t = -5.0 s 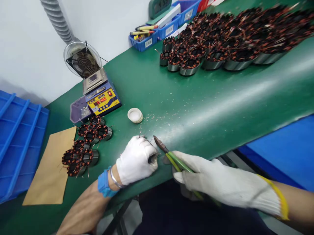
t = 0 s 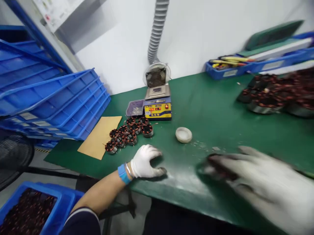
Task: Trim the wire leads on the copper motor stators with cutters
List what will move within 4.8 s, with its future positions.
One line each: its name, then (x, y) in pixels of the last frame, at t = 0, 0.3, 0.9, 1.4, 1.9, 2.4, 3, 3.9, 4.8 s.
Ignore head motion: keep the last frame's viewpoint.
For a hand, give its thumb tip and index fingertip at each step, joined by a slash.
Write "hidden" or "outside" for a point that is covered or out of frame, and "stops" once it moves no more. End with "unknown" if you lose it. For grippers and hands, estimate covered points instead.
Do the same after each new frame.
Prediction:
copper-wound motor stator: hidden (196, 175) (194, 163) (193, 162) (197, 168) (196, 168) (197, 168) (197, 167) (198, 171)
left hand: (166, 172)/(163, 152) (184, 194)/(201, 160) (200, 170)/(192, 159) (197, 165)/(195, 169) (199, 172)/(199, 176) (200, 172)/(199, 176) (201, 171)/(198, 175) (200, 171)/(197, 175) (202, 175)/(201, 181)

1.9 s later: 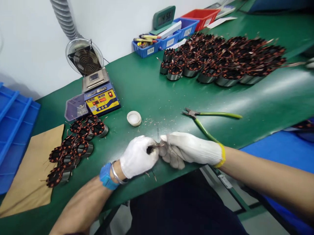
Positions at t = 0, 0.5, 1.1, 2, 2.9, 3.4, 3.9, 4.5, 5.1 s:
copper-wound motor stator: (151, 151) (150, 150) (150, 150) (150, 150) (152, 152) (153, 155) (153, 162) (155, 177) (157, 166)
left hand: (154, 149)/(156, 152) (156, 148)/(155, 153) (156, 147)/(155, 152) (155, 148)/(154, 153) (157, 150)/(158, 157) (164, 163)/(154, 153) (156, 169)/(154, 158) (165, 193)/(166, 182) (159, 172)/(155, 158)
right hand: (158, 139)/(166, 153) (164, 149)/(163, 146) (164, 144)/(160, 144) (156, 137)/(165, 150) (163, 142)/(164, 152) (163, 157)/(170, 161) (175, 165)/(170, 156) (182, 173)/(179, 177) (175, 161)/(177, 167)

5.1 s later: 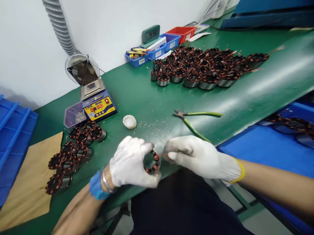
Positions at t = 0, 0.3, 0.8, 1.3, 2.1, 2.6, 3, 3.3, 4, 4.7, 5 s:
copper-wound motor stator: (152, 163) (154, 169) (150, 172) (143, 149) (148, 156) (146, 156) (148, 150) (146, 152) (145, 146) stops
left hand: (154, 169)/(150, 156) (159, 177)/(153, 164) (161, 187)/(155, 176) (141, 149)/(140, 130) (155, 161)/(149, 150) (161, 164)/(140, 154) (150, 152)/(148, 152) (147, 147)/(149, 151) (144, 144)/(147, 148) stops
right hand: (165, 155)/(168, 162) (175, 165)/(166, 151) (171, 158)/(167, 161) (160, 165)/(158, 151) (161, 145)/(162, 150) (160, 161)/(158, 164) (159, 144)/(154, 140) (155, 143)/(154, 144) (151, 141)/(149, 140) (151, 141)/(153, 146) (155, 142)/(149, 142)

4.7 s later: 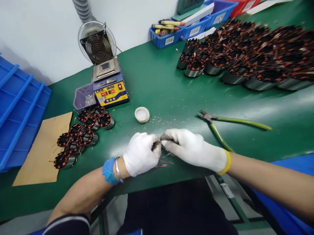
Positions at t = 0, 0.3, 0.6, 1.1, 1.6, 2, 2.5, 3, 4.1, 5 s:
copper-wound motor stator: (156, 146) (155, 144) (155, 145) (155, 144) (155, 144) (155, 145) (156, 145) (150, 139) (154, 147) (154, 145)
left hand: (156, 144)/(156, 149) (155, 142)/(155, 147) (156, 142)/(156, 146) (156, 142)/(156, 146) (156, 142)/(155, 145) (156, 142)/(156, 146) (156, 143)/(155, 148) (150, 136)/(152, 138) (154, 144)/(157, 147) (155, 142)/(156, 145)
right hand: (163, 141)/(164, 146) (167, 143)/(159, 141) (162, 141)/(162, 143) (162, 140)/(162, 143) (163, 140)/(162, 141) (160, 138)/(163, 143) (163, 141)/(166, 146) (178, 136)/(176, 138) (163, 152)/(162, 151) (169, 150)/(164, 143)

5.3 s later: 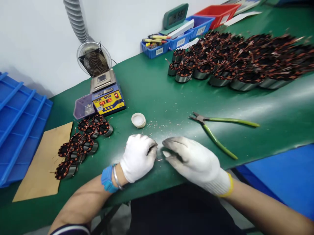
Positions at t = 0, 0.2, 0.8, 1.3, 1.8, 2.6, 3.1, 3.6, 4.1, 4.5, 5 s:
copper-wound motor stator: (152, 149) (152, 151) (154, 152) (154, 153) (155, 153) (154, 153) (150, 146) (154, 156) (157, 153) stops
left hand: (153, 146)/(154, 148) (153, 147)/(154, 150) (155, 149)/(156, 153) (154, 149)/(155, 153) (155, 148)/(155, 153) (155, 149)/(155, 153) (150, 145)/(152, 141) (155, 151)/(157, 153) (158, 150)/(160, 152) (157, 149)/(159, 153) (159, 151)/(159, 154)
right hand: (167, 151)/(160, 146) (161, 145)/(158, 146) (161, 146)/(163, 156) (162, 147)/(161, 150) (165, 149)/(160, 146) (163, 148)/(166, 155) (177, 148)/(173, 144) (163, 150)/(161, 152) (164, 152)/(164, 155) (169, 152)/(162, 147) (167, 151)/(162, 149)

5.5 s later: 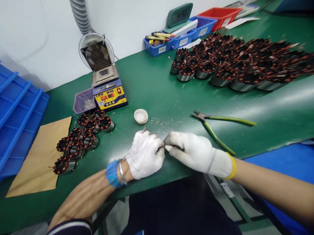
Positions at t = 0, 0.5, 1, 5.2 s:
green-handled cutters: (214, 124) (214, 124) (214, 124) (189, 164)
left hand: (161, 147)/(161, 152) (162, 148)/(161, 153) (162, 149)/(161, 153) (154, 146)/(155, 147)
right hand: (167, 146)/(165, 150) (167, 145)/(168, 154) (166, 146)/(170, 154) (175, 176)/(164, 162)

